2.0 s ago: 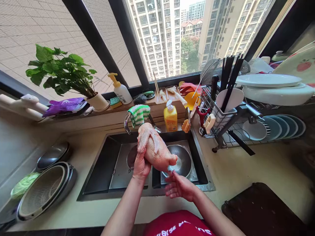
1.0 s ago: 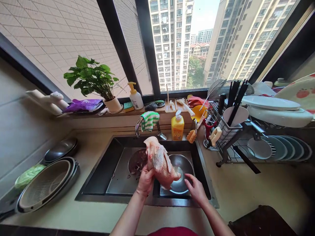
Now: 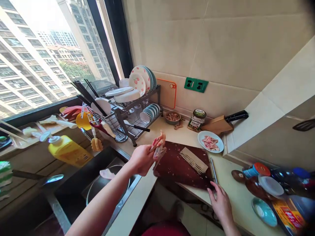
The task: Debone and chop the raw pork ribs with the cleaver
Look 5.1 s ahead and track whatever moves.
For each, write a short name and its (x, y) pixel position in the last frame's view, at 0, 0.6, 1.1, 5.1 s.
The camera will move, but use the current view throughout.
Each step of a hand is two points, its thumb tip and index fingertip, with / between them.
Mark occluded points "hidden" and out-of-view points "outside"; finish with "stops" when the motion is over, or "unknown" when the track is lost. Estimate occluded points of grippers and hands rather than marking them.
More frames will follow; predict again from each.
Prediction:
raw half poultry carcass: (158, 147) (177, 158) (179, 157) hidden
black-handled cleaver: (197, 163) (200, 165) (208, 174) hidden
left hand: (156, 150)/(154, 154) (180, 155)/(177, 150) (174, 170)/(171, 161) unknown
right hand: (209, 188)/(209, 183) (210, 182)/(206, 176) (222, 198)/(220, 191) unknown

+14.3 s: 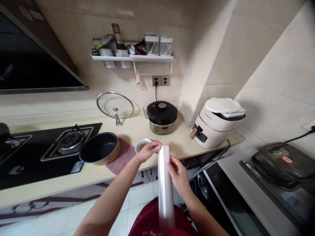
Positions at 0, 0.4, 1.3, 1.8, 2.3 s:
roll of plastic bags: (165, 187) (162, 186) (154, 179) (158, 175) (160, 178)
left hand: (161, 147)/(162, 150) (158, 148)/(158, 151) (150, 160)/(150, 147) (151, 158)/(151, 160) (151, 141)/(155, 146)
right hand: (169, 166)/(168, 158) (167, 177)/(167, 175) (153, 198)/(156, 177) (160, 194)/(159, 172) (166, 202)/(159, 176)

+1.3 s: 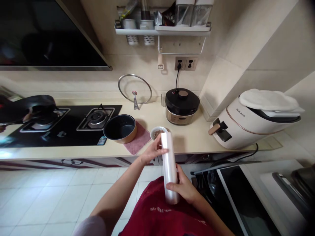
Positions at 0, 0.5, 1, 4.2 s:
roll of plastic bags: (169, 168) (174, 165) (176, 169) (220, 131)
clear plastic bag: hidden (165, 163) (167, 169) hidden
left hand: (167, 149)/(167, 135) (167, 147)/(167, 148) (171, 130)/(173, 136) (231, 129)/(225, 125)
right hand: (167, 186)/(171, 165) (175, 185)/(174, 162) (182, 195)/(174, 166) unknown

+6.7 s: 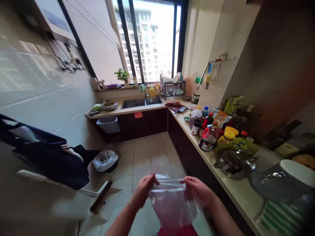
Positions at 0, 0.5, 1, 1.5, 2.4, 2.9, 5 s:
clear plastic bag: (171, 201) (158, 126) (153, 109) (156, 100) (153, 98) (151, 98) (188, 110)
left hand: (154, 175)/(156, 187) (152, 116)/(153, 121) (153, 102)/(152, 106) (155, 97)/(154, 99) (151, 95)/(150, 97) (151, 97)/(151, 98) (166, 103)/(166, 104)
right hand: (184, 182)/(182, 184) (165, 119)/(166, 123) (158, 106)/(159, 108) (157, 97)/(158, 100) (154, 95)/(156, 97) (153, 95)/(154, 97) (177, 112)/(179, 111)

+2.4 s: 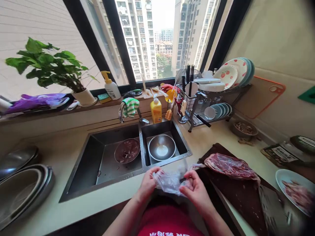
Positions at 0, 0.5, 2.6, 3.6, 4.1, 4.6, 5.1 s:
black-handled cleaver: (274, 213) (274, 213) (272, 213) (253, 191) (244, 178) (236, 167) (239, 172)
clear plastic bag: (171, 182) (165, 177) outside stops
left hand: (166, 176)/(163, 179) (163, 167)/(161, 164) (206, 166)/(205, 166) (225, 166)/(219, 170) (209, 168)/(205, 169) unknown
right hand: (181, 181)/(185, 180) (176, 184)/(179, 180) outside/(275, 231) (263, 222)/(256, 214) unknown

